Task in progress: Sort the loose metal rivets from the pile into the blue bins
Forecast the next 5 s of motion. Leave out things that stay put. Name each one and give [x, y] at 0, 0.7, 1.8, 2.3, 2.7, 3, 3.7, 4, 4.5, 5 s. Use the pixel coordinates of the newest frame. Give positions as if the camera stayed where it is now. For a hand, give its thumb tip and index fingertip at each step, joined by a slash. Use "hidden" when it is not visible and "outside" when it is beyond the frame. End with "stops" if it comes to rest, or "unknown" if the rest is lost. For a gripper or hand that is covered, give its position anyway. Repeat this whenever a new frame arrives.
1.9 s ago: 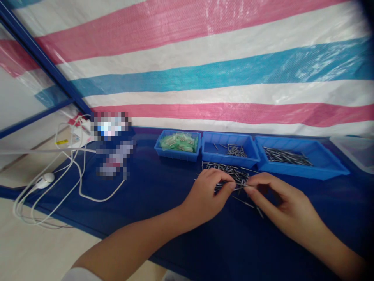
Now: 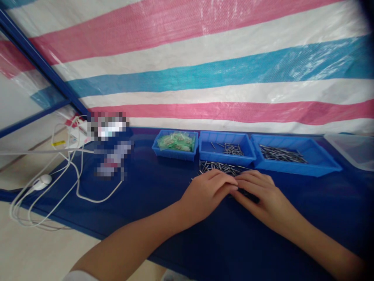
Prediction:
pile of loose metal rivets: [222, 169] [222, 169] [222, 169] [225, 183] [230, 182] [232, 178] [227, 170] stops
left hand: [236, 187]/[238, 187] [233, 184]/[234, 182] [231, 194]/[229, 192] [233, 207]/[227, 175] [225, 200]/[222, 173] [231, 193]/[226, 169] [222, 185]/[226, 179] [225, 186]/[227, 184] [228, 187]/[231, 184] [229, 186]/[227, 182]
right hand: [233, 193]/[229, 189] [240, 187]/[239, 182] [248, 180]/[245, 173] [227, 205]/[224, 177] [228, 198]/[222, 179] [227, 187]/[222, 180] [230, 183]/[222, 179] [229, 184]/[228, 179] [232, 185]/[226, 179] [234, 185]/[230, 182]

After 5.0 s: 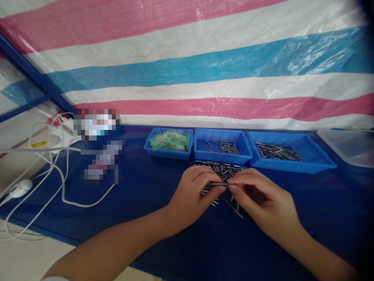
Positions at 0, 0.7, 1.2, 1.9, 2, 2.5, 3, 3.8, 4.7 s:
left hand: [225, 190]/[224, 186] [224, 203]/[227, 195] [221, 194]/[219, 196] [218, 186]/[222, 187] [215, 184]/[220, 186] [223, 189]/[224, 187] [228, 195]/[227, 188] [216, 194]/[218, 191] [226, 191]/[227, 184]
right hand: [231, 189]/[227, 186] [267, 154]/[272, 147] [239, 179]/[234, 176] [226, 191]/[221, 188] [229, 188]/[227, 184] [231, 190]/[229, 186] [232, 193]/[231, 191] [264, 166]/[250, 163] [222, 196]/[215, 195]

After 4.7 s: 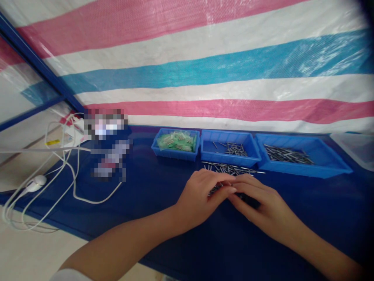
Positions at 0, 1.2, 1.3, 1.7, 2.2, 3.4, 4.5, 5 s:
metal rivet: hidden hidden hidden hidden hidden [229, 183] [234, 190] [253, 156]
left hand: [236, 191]/[236, 184] [232, 202]/[232, 186] [231, 202]/[232, 190] [226, 196]/[226, 195] [227, 196]/[226, 190] [229, 187]/[229, 180] [237, 197]/[234, 190] [234, 197]/[231, 181]

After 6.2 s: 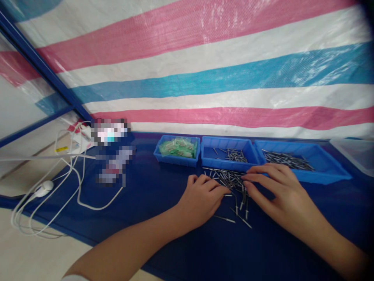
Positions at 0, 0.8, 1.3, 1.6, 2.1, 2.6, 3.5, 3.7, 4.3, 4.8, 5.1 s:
left hand: [223, 197]/[230, 194] [219, 196]/[229, 192] [218, 197]/[228, 193] [219, 197]/[228, 194] [218, 196]/[229, 193] [232, 195]/[230, 184] [230, 191]/[231, 189] [231, 194]/[231, 191] [240, 231]/[239, 211] [240, 231]/[239, 225] [238, 227]/[237, 224]
right hand: [246, 185]/[243, 180] [239, 191]/[234, 188] [238, 193]/[232, 190] [237, 195]/[232, 191] [236, 196]/[230, 192] [237, 193]/[231, 192] [239, 193]/[238, 189] [241, 195]/[243, 196] [285, 160]/[286, 153] [271, 167]/[269, 163] [267, 169]/[266, 165]

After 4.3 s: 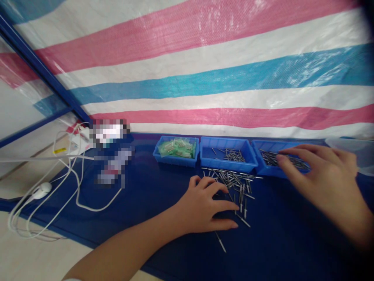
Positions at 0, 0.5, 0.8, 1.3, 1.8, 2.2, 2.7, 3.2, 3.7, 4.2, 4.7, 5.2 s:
metal rivet: hidden hidden hidden hidden hidden hidden hidden hidden hidden [229, 189] [232, 190] [237, 188]
left hand: [239, 230]/[238, 210] [238, 229]/[238, 224] [237, 226]/[236, 222] [236, 224]/[234, 221] [227, 196]/[232, 193] [235, 198]/[236, 196] [232, 195]/[230, 191] [235, 215]/[237, 208] [228, 196]/[229, 196] [233, 196]/[227, 185] [229, 191]/[230, 190] [228, 190]/[229, 189]
right hand: [281, 159]/[282, 153] [268, 166]/[266, 162] [264, 168]/[263, 165] [263, 169]/[262, 165] [236, 203]/[229, 192] [235, 194]/[233, 193] [240, 196]/[235, 193] [285, 157]/[290, 156] [241, 196]/[237, 193] [236, 196]/[231, 194] [235, 194]/[229, 201] [238, 195]/[234, 188]

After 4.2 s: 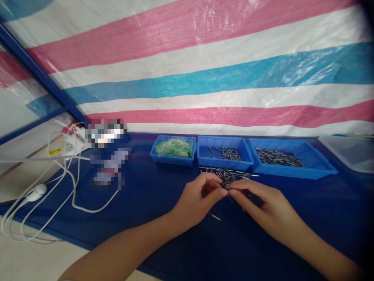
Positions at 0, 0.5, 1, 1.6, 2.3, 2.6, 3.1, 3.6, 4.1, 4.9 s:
metal rivet: [225, 187] [227, 188] [233, 186] [269, 152] hidden hidden hidden hidden hidden hidden
metal rivet: hidden hidden hidden hidden hidden hidden [227, 190] [233, 195] [224, 189] hidden
left hand: [228, 194]/[223, 184] [225, 189]/[226, 188] [224, 189]/[225, 187] [239, 227]/[234, 199] [216, 212]/[219, 209] [212, 202]/[220, 202] [225, 191]/[232, 186] [234, 202]/[237, 195] [228, 194]/[222, 192] [221, 202]/[225, 202]
right hand: [232, 194]/[227, 192] [230, 193]/[225, 200] [233, 193]/[229, 187] [278, 160]/[276, 159] [264, 167]/[264, 158] [245, 181]/[241, 175] [230, 198]/[225, 200] [235, 192]/[240, 195] [234, 196]/[233, 195] [279, 156]/[281, 154]

